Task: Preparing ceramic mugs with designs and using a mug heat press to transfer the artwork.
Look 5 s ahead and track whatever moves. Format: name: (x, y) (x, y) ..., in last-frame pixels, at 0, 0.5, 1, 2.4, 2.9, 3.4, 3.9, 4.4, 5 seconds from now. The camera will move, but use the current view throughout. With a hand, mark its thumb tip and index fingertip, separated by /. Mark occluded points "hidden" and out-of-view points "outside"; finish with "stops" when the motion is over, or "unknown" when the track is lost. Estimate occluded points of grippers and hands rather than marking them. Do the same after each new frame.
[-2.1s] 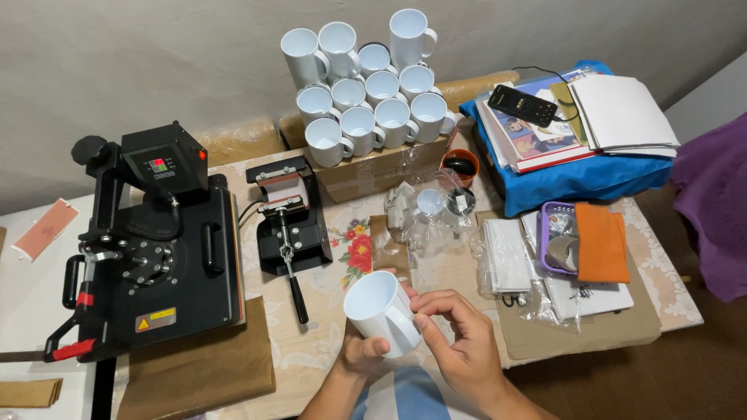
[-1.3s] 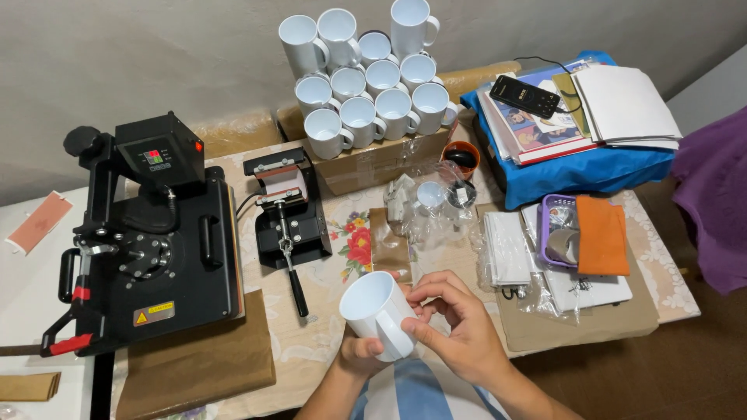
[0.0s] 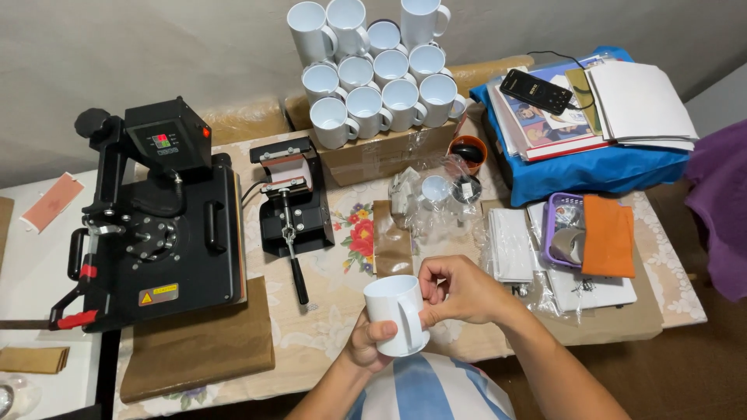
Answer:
white ceramic mug: (396, 315) (408, 307) (413, 292) (405, 291) (386, 296) stops
black mug heat press with lever: (291, 199) (291, 199) (291, 199) (291, 199) (291, 199) (296, 205) (300, 227) (302, 235) (300, 235)
left hand: (394, 326)/(418, 296) (406, 312)/(427, 284) (431, 296)/(421, 276) (303, 315)/(296, 304) (286, 274)/(267, 260) (279, 251)/(279, 257) (287, 282)/(289, 288) (288, 289)/(291, 296) (281, 253)/(280, 258)
right hand: (415, 324)/(429, 300) (434, 297)/(433, 284) (445, 304)/(440, 296) (405, 315)/(406, 313) (369, 292)/(380, 277) (330, 240)/(341, 232) (341, 266)/(348, 261) (341, 278)/(347, 272) (328, 236)/(337, 242)

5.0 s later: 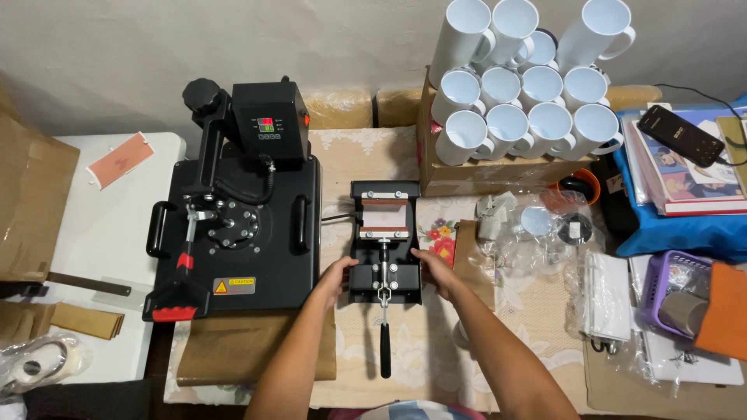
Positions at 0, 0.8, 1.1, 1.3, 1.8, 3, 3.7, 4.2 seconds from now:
black mug heat press with lever: (385, 244) (385, 263) (386, 270) stops
small brown Teflon wrap sheet: (473, 259) (473, 259) (473, 259) (473, 259) (473, 259) (468, 266) (468, 305) (445, 316)
left hand: (361, 260)/(350, 260) (363, 288)/(360, 282) (364, 292)/(362, 287) (366, 288)/(362, 292) (368, 334)/(345, 312) (447, 353)/(430, 332) (430, 304)/(427, 289) (412, 306)/(417, 288)
right hand: (411, 249)/(413, 254) (414, 277)/(415, 264) (416, 283)/(417, 270) (410, 279)/(414, 269) (427, 333)/(434, 319) (468, 285)/(476, 293) (481, 334)/(476, 326) (489, 359)/(493, 353)

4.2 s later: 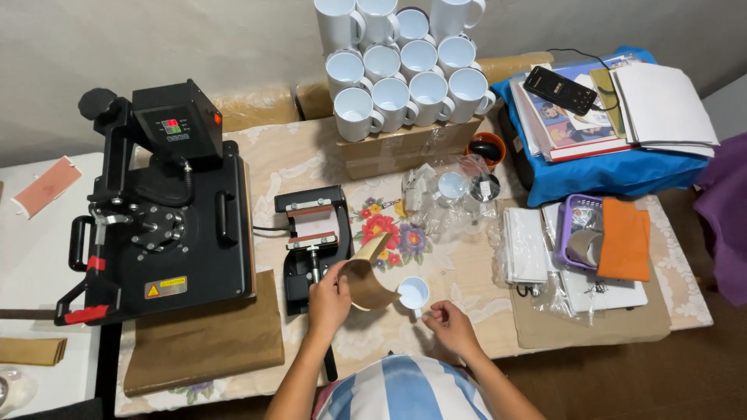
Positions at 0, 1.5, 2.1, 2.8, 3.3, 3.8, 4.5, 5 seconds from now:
white ceramic mug: (412, 295) (402, 279) (397, 273) (403, 302) (398, 315) (385, 296) (363, 280) (360, 292)
small brown Teflon wrap sheet: (368, 280) (409, 244) (384, 286) (393, 313) (389, 329) (385, 310) (367, 294) (364, 304)
left hand: (342, 278)/(346, 261) (377, 276)/(390, 258) (403, 293)/(392, 257) (387, 297)/(396, 274) (394, 327)/(401, 292) (396, 313)/(394, 276) (387, 290)/(362, 254) (385, 300)/(358, 264)
right hand: (424, 317)/(429, 311) (431, 279)/(433, 272) (421, 283)/(420, 275) (420, 312)/(425, 319) (404, 342)/(426, 299) (406, 303)/(413, 287) (388, 278)/(383, 260) (382, 291)/(383, 276)

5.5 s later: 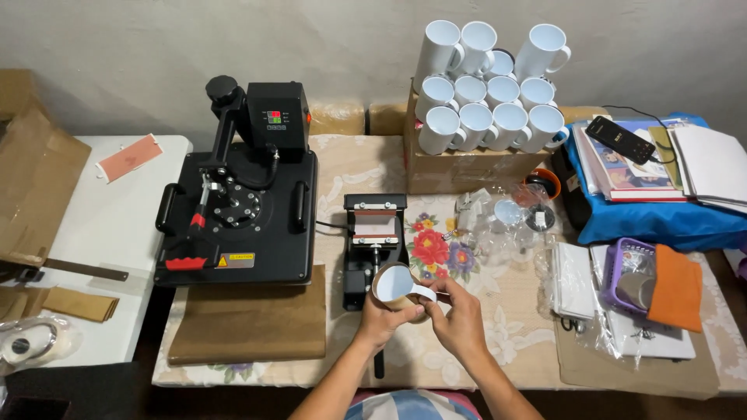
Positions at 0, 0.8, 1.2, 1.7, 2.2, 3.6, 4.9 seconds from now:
white ceramic mug: (396, 291) (437, 294) (434, 260) (407, 215) (405, 225) (363, 224) (373, 221)
small brown Teflon wrap sheet: (393, 303) (435, 307) (434, 274) (399, 220) (402, 231) (362, 230) (374, 228)
left hand: (422, 308)/(406, 271) (385, 342)/(365, 317) (389, 343)/(369, 329) (389, 340)/(371, 328) (388, 339)/(374, 330) (390, 340)/(375, 332) (394, 324)/(366, 309)
right hand: (426, 299)/(429, 297) (457, 305)/(463, 304) (451, 266)/(455, 266) (416, 212)/(420, 212) (424, 226)/(413, 222) (363, 229)/(374, 223) (403, 320)/(398, 293)

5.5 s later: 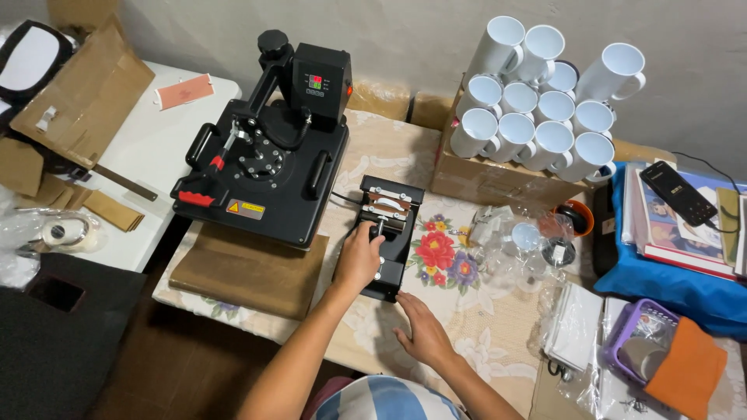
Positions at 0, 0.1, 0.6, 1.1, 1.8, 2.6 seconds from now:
left hand: (379, 238)/(375, 228) (379, 236)/(375, 225) (382, 225)/(375, 210) (374, 192)/(360, 180) (352, 136)/(329, 102) (290, 405)/(281, 412)
right hand: (394, 328)/(395, 296) (395, 328)/(396, 296) (397, 318)/(394, 293) (397, 320)/(396, 295) (383, 314)/(395, 304) (392, 326)/(396, 309)

